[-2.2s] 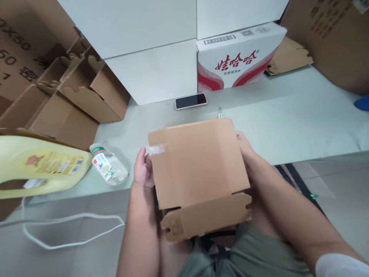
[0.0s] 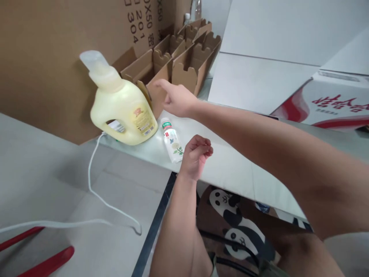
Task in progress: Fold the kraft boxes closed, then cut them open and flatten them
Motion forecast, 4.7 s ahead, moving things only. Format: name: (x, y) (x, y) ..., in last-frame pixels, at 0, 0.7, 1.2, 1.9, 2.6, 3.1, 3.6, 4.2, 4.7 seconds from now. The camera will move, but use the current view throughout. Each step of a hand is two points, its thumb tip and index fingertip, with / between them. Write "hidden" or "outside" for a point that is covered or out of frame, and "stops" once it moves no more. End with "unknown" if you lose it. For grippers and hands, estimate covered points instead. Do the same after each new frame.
kraft cardboard box: (147, 79) (175, 56) (211, 105) (261, 173) (247, 134) (262, 138) (250, 156) (249, 156) (254, 155)
white utility knife: (293, 153) (293, 153) (293, 153) (293, 153) (293, 153) (293, 153) (293, 153) (291, 156) outside
left hand: (212, 148)/(202, 147) (203, 149)/(197, 149) (220, 137)/(221, 131) (268, 156)/(258, 141) (229, 134)/(227, 137) (247, 149)/(245, 153) (269, 161)/(264, 144) (271, 165)/(276, 153) (281, 165)/(282, 152)
right hand: (168, 104)/(154, 88) (206, 65)/(209, 63) unknown

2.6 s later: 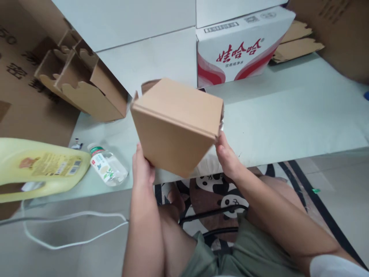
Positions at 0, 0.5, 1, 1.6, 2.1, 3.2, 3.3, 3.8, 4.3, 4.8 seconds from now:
kraft cardboard box: (178, 123) (192, 120) (185, 144) (185, 144) (189, 140) (186, 140) (183, 140) (173, 128) (179, 127) (190, 129)
white utility knife: (221, 120) (221, 120) (221, 120) (222, 123) (264, 143) (236, 128) (234, 127) (223, 125) (219, 127) (219, 127)
left hand: (140, 140)/(150, 141) (170, 142)/(178, 144) (170, 153)/(168, 136) (170, 157)/(177, 140) (179, 153)/(182, 138) (173, 155)/(175, 138) (171, 155)/(172, 137) (155, 147)/(153, 137) (163, 154)/(161, 143) (150, 150)/(157, 152)
right hand: (216, 147)/(202, 140) (211, 144)/(206, 122) (203, 153)/(193, 140) (224, 134)/(223, 131) (267, 143)/(254, 141) unknown

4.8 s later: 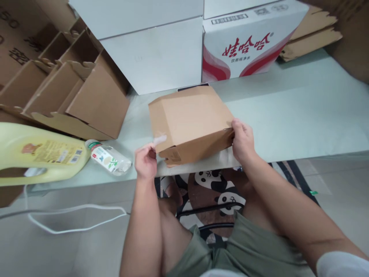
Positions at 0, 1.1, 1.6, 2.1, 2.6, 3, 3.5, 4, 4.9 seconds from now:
kraft cardboard box: (191, 123) (178, 133) (208, 120) outside (292, 38) stops
kraft cardboard box: (81, 99) (81, 99) (81, 99) (81, 99) (81, 99) (81, 99) (132, 104) (197, 147) (190, 157)
left hand: (150, 142)/(157, 145) (124, 136)/(137, 129) (150, 134)/(152, 131) (157, 130)/(163, 132) (151, 144)/(144, 144) (120, 155)/(116, 157) (94, 165)/(94, 169) (133, 147)/(143, 129) (153, 142)/(147, 138)
right hand: (232, 120)/(233, 131) (226, 126)/(227, 130) (253, 136)/(253, 137) (366, 76)/outside (229, 120)/(226, 114) (106, 127)/(85, 110) (115, 108)/(132, 104) (218, 147)/(227, 126) (233, 153)/(210, 148)

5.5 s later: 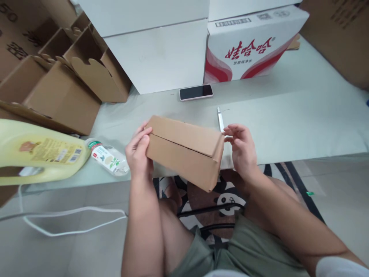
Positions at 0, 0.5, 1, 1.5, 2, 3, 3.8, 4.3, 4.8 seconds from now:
kraft cardboard box: (183, 150) (182, 132) (193, 121) (199, 129) (187, 137) (189, 137) (184, 137) (185, 136) (190, 129)
white utility knife: (220, 120) (220, 120) (220, 120) (220, 120) (220, 120) (234, 120) (216, 154) (233, 122) (232, 123)
left hand: (148, 134)/(150, 130) (156, 131)/(157, 131) unknown
right hand: (231, 140)/(225, 130) (229, 144)/(218, 115) (216, 134)/(219, 108) (214, 139)/(210, 117) (201, 151)/(192, 132) (222, 129)/(223, 124) (207, 150)/(199, 151) (224, 132)/(226, 120) (220, 140)/(218, 133)

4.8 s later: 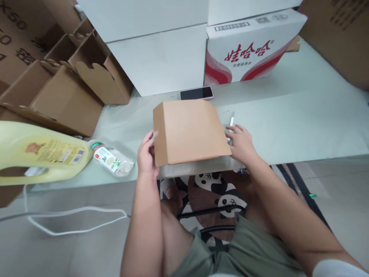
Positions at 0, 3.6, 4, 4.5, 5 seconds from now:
kraft cardboard box: (190, 131) (228, 204) (195, 123) (196, 131) outside
right hand: (219, 141)/(218, 135) (245, 120)/(243, 123) (241, 120)/(229, 128) (234, 139)/(235, 139) outside

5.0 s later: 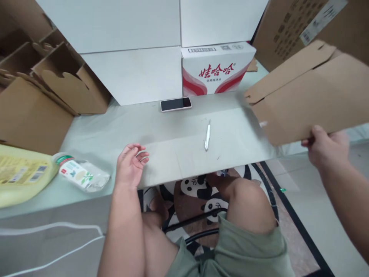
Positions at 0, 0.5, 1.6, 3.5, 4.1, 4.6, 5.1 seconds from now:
kraft cardboard box: (308, 92) (254, 67) stops
kraft cardboard box: (72, 83) (72, 83) hidden (162, 143) (166, 150) (145, 135) (178, 118)
white utility knife: (208, 136) (208, 136) hidden (211, 151) (210, 143) (203, 141) (215, 148)
left hand: (139, 148)/(136, 146) (132, 146)/(132, 147) (61, 171)/(76, 167) (131, 153)/(139, 147) (138, 156)/(135, 140) (103, 152)/(109, 141) (153, 144)/(166, 145)
right hand: (307, 121)/(308, 129) (227, 132)/(226, 127) unknown

